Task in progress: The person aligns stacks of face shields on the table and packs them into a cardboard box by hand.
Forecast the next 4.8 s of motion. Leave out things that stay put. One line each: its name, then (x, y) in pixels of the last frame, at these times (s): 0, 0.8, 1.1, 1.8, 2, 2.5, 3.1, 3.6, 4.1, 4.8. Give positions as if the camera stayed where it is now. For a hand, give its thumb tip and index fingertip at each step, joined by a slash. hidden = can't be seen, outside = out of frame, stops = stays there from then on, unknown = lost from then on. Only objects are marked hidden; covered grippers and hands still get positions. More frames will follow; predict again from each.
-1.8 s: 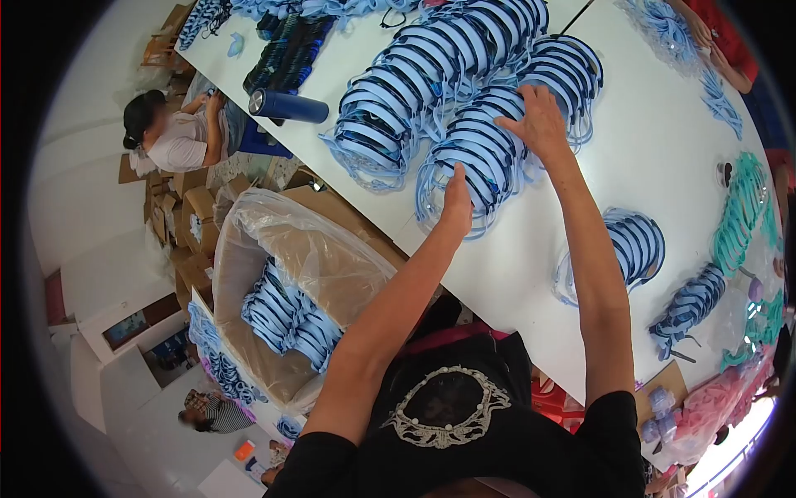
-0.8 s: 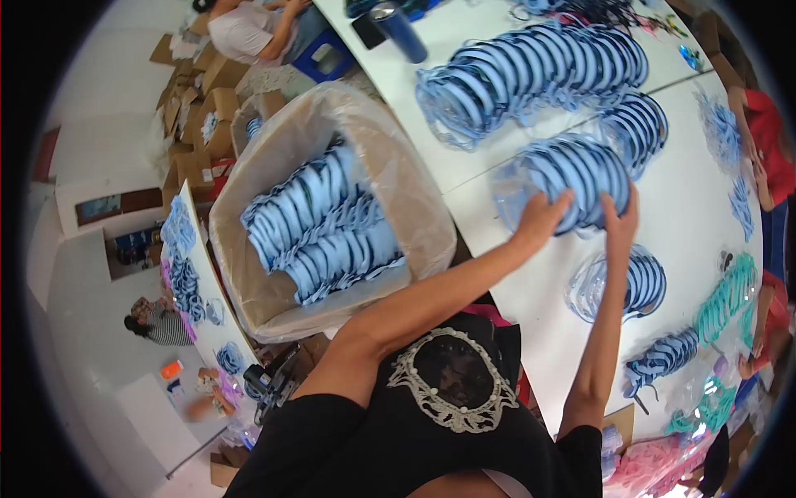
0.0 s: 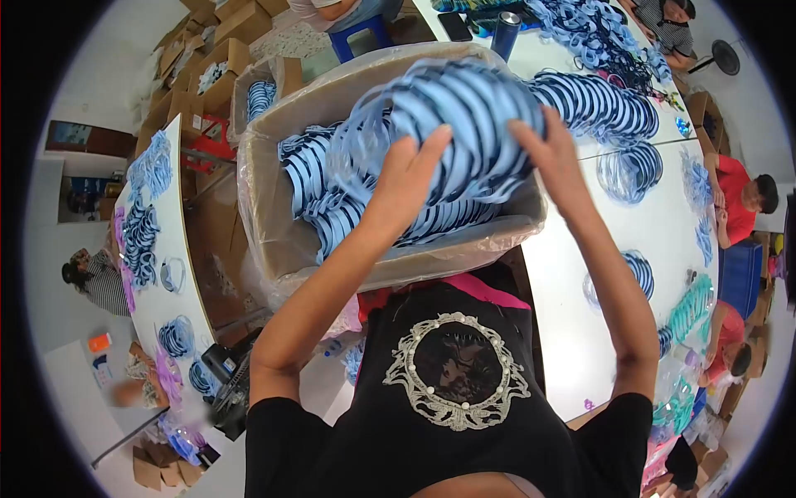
stack of blue face shields: (450, 131) (456, 190) (453, 193) (465, 192) (496, 198) (518, 208) (518, 208) (518, 208) hidden hidden
left hand: (450, 131)/(440, 166) (456, 189)/(440, 211) (459, 194)/(436, 212) (445, 197)/(439, 208) (446, 198)/(436, 211) (581, 198)/(577, 190) (655, 291)/(655, 286) (669, 265)/(666, 263) (660, 173)/(652, 175) (657, 166)/(649, 175)
right hand: (519, 122)/(532, 106) (501, 177)/(502, 172) (490, 175)/(493, 175) (445, 187)/(443, 158) (493, 193)/(493, 166) (646, 309)/(647, 301) (668, 302)/(668, 295) (678, 274)/(678, 267) (683, 190)/(682, 183) (668, 175)/(672, 176)

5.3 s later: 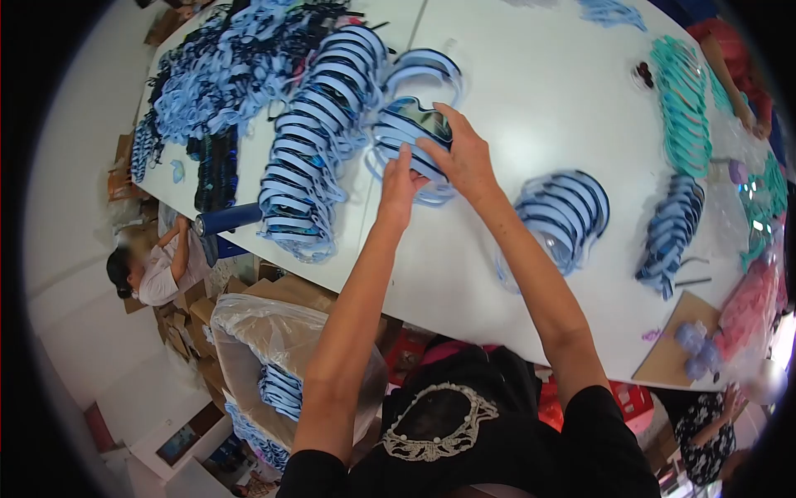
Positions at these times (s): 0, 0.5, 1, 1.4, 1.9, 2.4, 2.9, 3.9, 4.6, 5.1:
short stack of blue face shields: (412, 139) (499, 281) (529, 254) (527, 253) (530, 247) (528, 250) (533, 259) (522, 252) (515, 312) (259, 418)
small stack of blue face shields: (560, 218) (560, 218) (560, 218) (560, 218) (566, 199) (567, 197) (574, 200) (552, 215) (552, 282) (250, 403)
left hand: (403, 146)/(419, 151) (515, 309)/(510, 297) (535, 267)/(532, 265) (532, 269)/(527, 271) (537, 258)/(532, 253) (529, 274)/(526, 281) (587, 197)/(588, 174) (536, 254)/(528, 273) (498, 370)/(487, 343) (259, 479)/(262, 464)
right hand: (423, 143)/(439, 110) (539, 291)/(552, 263) (570, 249)/(576, 233) (566, 241)/(569, 236) (596, 215)/(603, 203) (606, 188)/(603, 178) (605, 181)/(605, 165) (561, 226)/(569, 187) (550, 337)/(569, 289) (250, 441)/(244, 406)

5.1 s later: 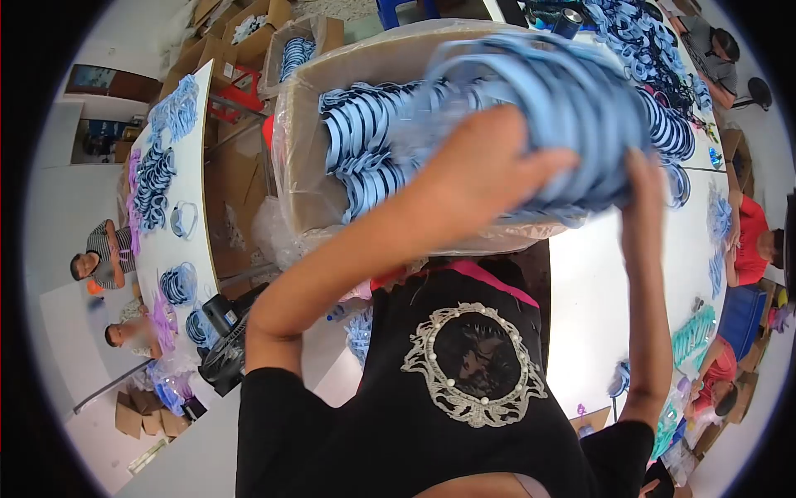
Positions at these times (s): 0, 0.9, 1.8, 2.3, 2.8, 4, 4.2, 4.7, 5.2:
short stack of blue face shields: (516, 118) (406, 177) (418, 171) (450, 186) stops
small stack of blue face shields: (595, 124) (459, 176) (472, 169) (502, 174) stops
left hand: (571, 168)/(543, 155) (430, 182)/(423, 184) (428, 183)/(406, 198) (615, 139)/(604, 144) (614, 101)/(597, 110) (615, 91)/(601, 100) (614, 92)/(599, 100) (612, 93)/(596, 102) (624, 99)/(605, 100)
right hand: (628, 152)/(633, 136) (474, 165)/(481, 169) (500, 166)/(507, 164) (621, 166)/(628, 156) (612, 120)/(627, 115) (632, 104)/(637, 98) (628, 103)/(633, 91) (619, 100)/(625, 88) (632, 109)/(642, 104)

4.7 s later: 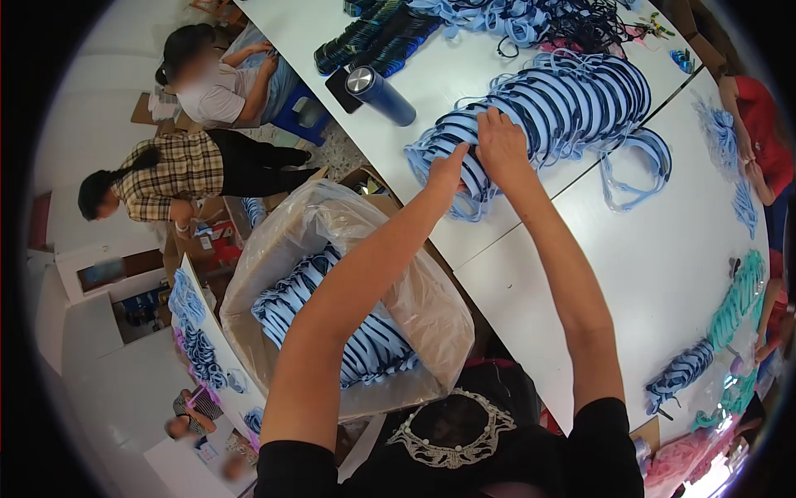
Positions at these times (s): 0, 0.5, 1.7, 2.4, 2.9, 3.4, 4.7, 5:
thick stack of blue face shields: (470, 146) (483, 142) (497, 133) (499, 130) (502, 131) (510, 147) (266, 403) (291, 387)
left hand: (467, 142)/(463, 159) (484, 143)/(468, 154) (496, 135)/(469, 154) (504, 128)/(473, 150) (506, 131)/(477, 151) (532, 165)/(510, 159) (261, 413)/(264, 405) (290, 397)/(283, 389)
right hand: (484, 142)/(480, 119) (499, 153)/(513, 128) (546, 121)/(559, 97) (533, 113)/(563, 89) (523, 127)/(557, 98) (541, 149)/(576, 123) (267, 385)/(282, 367) (291, 371)/(308, 361)

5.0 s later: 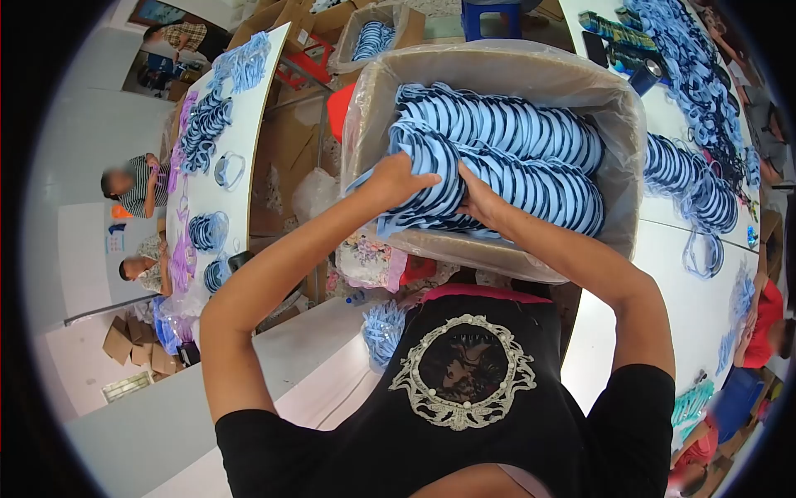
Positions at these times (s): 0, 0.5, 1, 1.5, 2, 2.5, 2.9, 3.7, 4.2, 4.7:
thick stack of blue face shields: (423, 174) (433, 170) (430, 186) (430, 185) (411, 187) (418, 194) (421, 189) (441, 184) stops
left hand: (437, 178)/(410, 169) (448, 163)/(417, 153) (429, 176)/(429, 180) (421, 176)/(413, 186) (356, 164)/(343, 139) (368, 174)/(368, 163) (367, 180)/(367, 158) (376, 173)/(361, 144) (502, 182)/(510, 152) (493, 175)/(500, 144)
right hand: (460, 156)/(449, 169) (470, 157)/(471, 170) (452, 181)/(478, 191) (473, 186)/(476, 195) (403, 172)/(395, 133) (412, 185)/(405, 153) (382, 197)/(379, 181) (470, 165)/(468, 160) (614, 187)/(618, 176) (620, 188)/(626, 173)

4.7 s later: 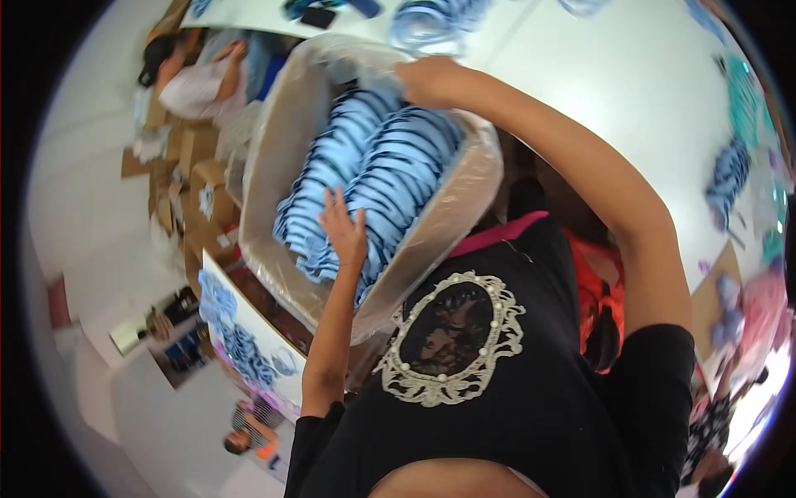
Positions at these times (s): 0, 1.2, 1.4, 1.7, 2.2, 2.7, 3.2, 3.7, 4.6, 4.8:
left hand: (361, 208)/(338, 189) (372, 209)/(371, 189) (365, 205)/(369, 188) (365, 187)/(371, 173) (375, 163)/(384, 150) (375, 60)/(388, 48) outside outside outside/(573, 0) outside/(581, 2)
right hand: (410, 95)/(404, 75) (395, 90)/(400, 58) (412, 66)/(415, 46) (522, 73)/(518, 65) (556, 156)/(551, 146) (552, 113)/(543, 107) outside outside outside outside

